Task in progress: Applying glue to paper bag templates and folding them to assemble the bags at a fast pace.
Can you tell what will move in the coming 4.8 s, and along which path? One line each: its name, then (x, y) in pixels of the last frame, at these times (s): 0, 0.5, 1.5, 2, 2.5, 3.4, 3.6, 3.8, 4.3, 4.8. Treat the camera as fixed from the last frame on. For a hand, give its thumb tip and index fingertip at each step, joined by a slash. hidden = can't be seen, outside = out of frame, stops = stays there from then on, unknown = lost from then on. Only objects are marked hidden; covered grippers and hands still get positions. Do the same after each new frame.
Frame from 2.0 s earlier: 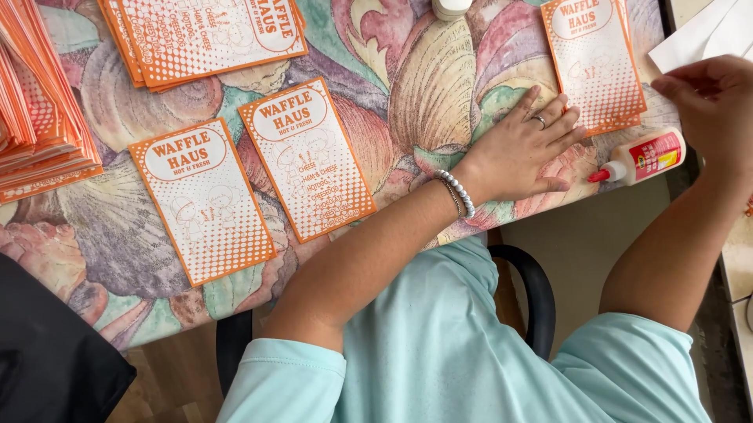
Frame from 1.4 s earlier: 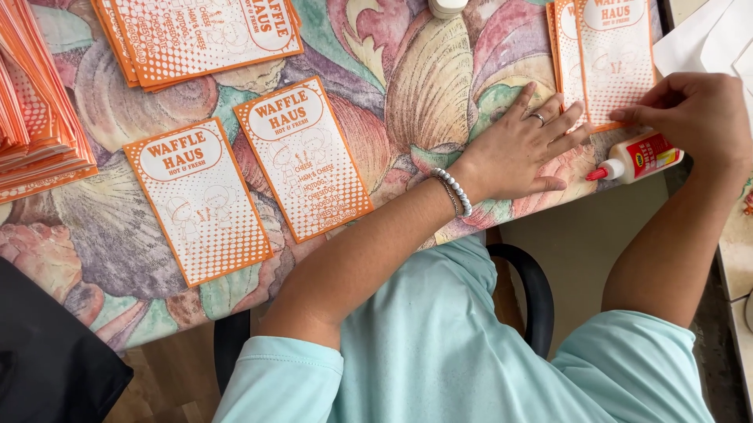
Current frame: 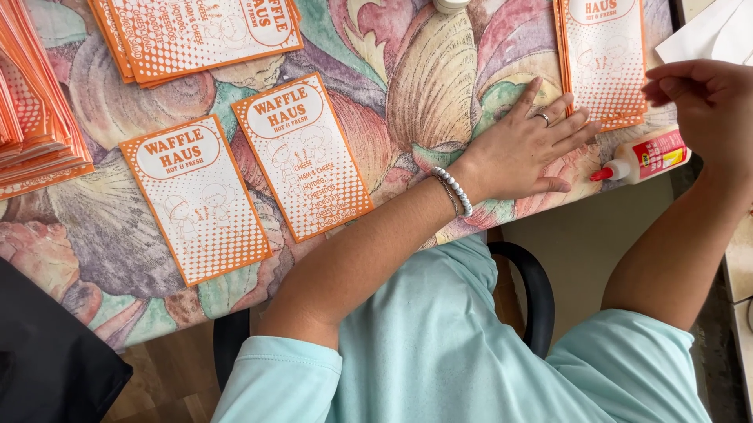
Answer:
left hand: (572, 189)/(597, 125) (614, 122)/(598, 139) (518, 326)/(539, 295) (359, 223)/(347, 206) (360, 211)/(346, 216) (298, 225)/(290, 255) (336, 236)/(328, 248) (375, 258)/(373, 264) (392, 237)/(344, 238) (363, 205)/(351, 198)
right hand: (668, 79)/(652, 77) (733, 151)/(729, 183) (657, 138)/(592, 60) (555, 102)/(524, 144) (433, 152)/(436, 163) (364, 195)/(371, 192) (399, 195)/(421, 214) (413, 206)/(417, 211) (461, 199)/(437, 228) (381, 188)/(386, 191)

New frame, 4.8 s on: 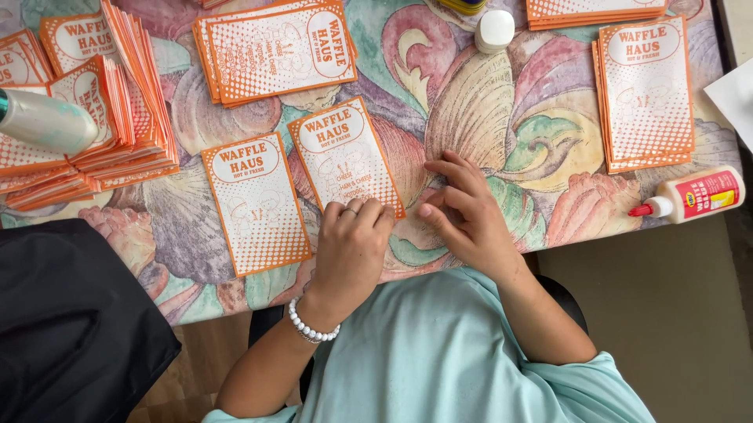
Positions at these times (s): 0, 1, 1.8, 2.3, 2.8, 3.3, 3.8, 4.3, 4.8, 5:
Waffle Haus paper bag template with white inside: (346, 168) (465, 138) (478, 127) (472, 135) stops
white glue bottle with red nozzle: (695, 195) (695, 195) (695, 195) (695, 195) (695, 195) (684, 188) (598, 197) (479, 210) (466, 194) (467, 194)
left hand: (402, 219)/(392, 212) (436, 191)/(428, 180) (425, 247)/(430, 186) (416, 259)/(418, 209) (416, 261)/(413, 216) (408, 265)/(411, 220) (419, 267)/(412, 216) (399, 248)/(411, 224) stops
right hand: (420, 204)/(424, 208) (468, 182)/(479, 140) (543, 149)/(559, 102) (498, 177)/(487, 154) (723, 166)/(726, 189) (689, 165)/(704, 179) (751, 165)/outside (467, 209)/(497, 187) (463, 187)/(484, 182) (467, 188)/(489, 186)

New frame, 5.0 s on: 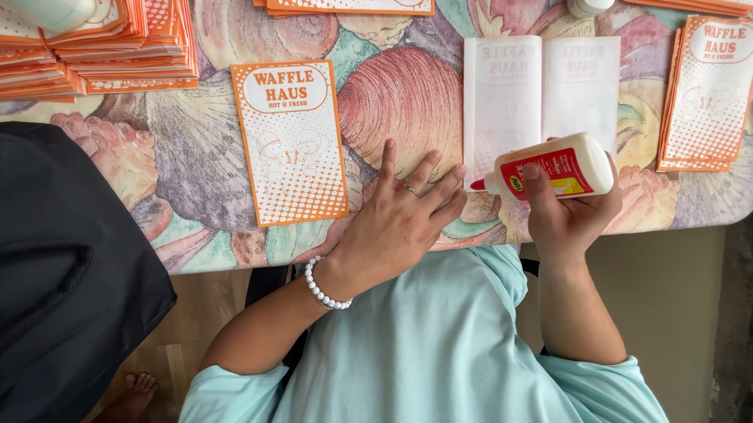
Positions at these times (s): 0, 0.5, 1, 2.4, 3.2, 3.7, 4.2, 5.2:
white glue bottle with red nozzle: (549, 170) (551, 168) (576, 169) (705, 168) outside (542, 135) (525, 127) (520, 65)
left hand: (446, 223)/(463, 194) (446, 222)/(461, 195) (447, 221)/(461, 196) (449, 221)/(466, 191) (438, 210)/(459, 193) (432, 214)/(456, 192) stops
right hand: (532, 165)/(553, 166) (536, 165)/(566, 154) (560, 164)/(596, 157) (691, 158)/(715, 167) outside (525, 145)/(545, 138) (513, 138)/(538, 142) (519, 74)/(548, 83)

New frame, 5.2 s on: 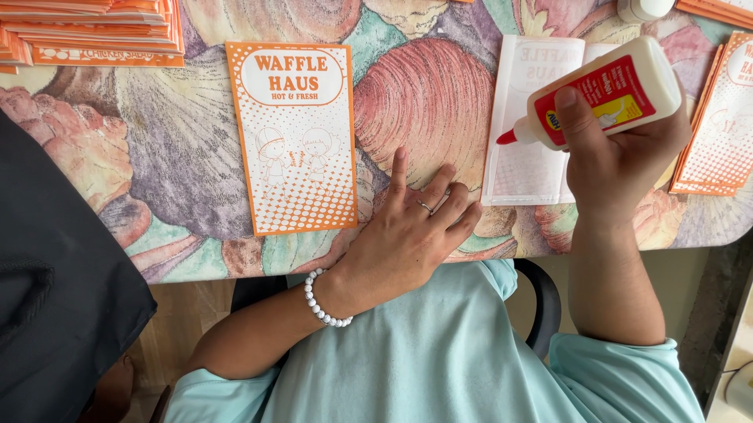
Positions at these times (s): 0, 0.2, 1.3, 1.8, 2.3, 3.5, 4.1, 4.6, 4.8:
white glue bottle with red nozzle: (598, 98) (605, 83) outside outside (597, 83) (596, 99) (606, 81) (596, 91) (594, 107)
right hand: (565, 87)/(594, 101) (571, 70)/(592, 72) outside outside (556, 77)/(581, 84) (560, 88)/(582, 100) (569, 71)/(608, 73) (561, 78)/(590, 90) (560, 95)/(591, 111)

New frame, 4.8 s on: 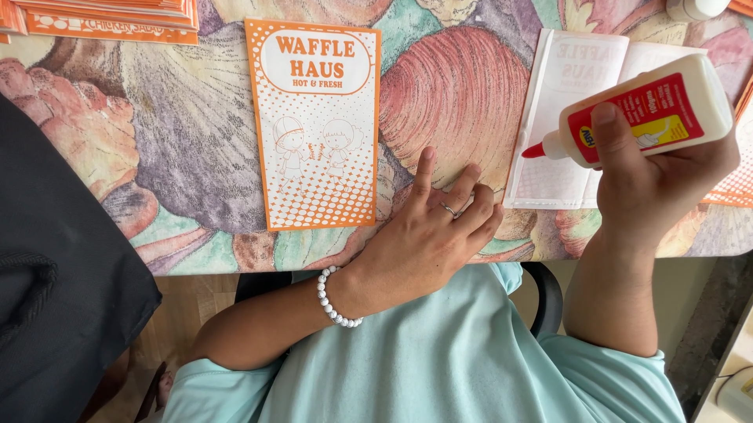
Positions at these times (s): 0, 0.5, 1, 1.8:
Waffle Haus paper bag template with white inside: (604, 122) (604, 122) (583, 102) (555, 110)
white glue bottle with red nozzle: (638, 115) outside (746, 252) outside
left hand: (471, 233)/(495, 205) (509, 243)/(524, 232) (639, 80)/(730, 12) (560, 70)/(653, 0)
right hand: (602, 99)/(632, 118) outside outside outside

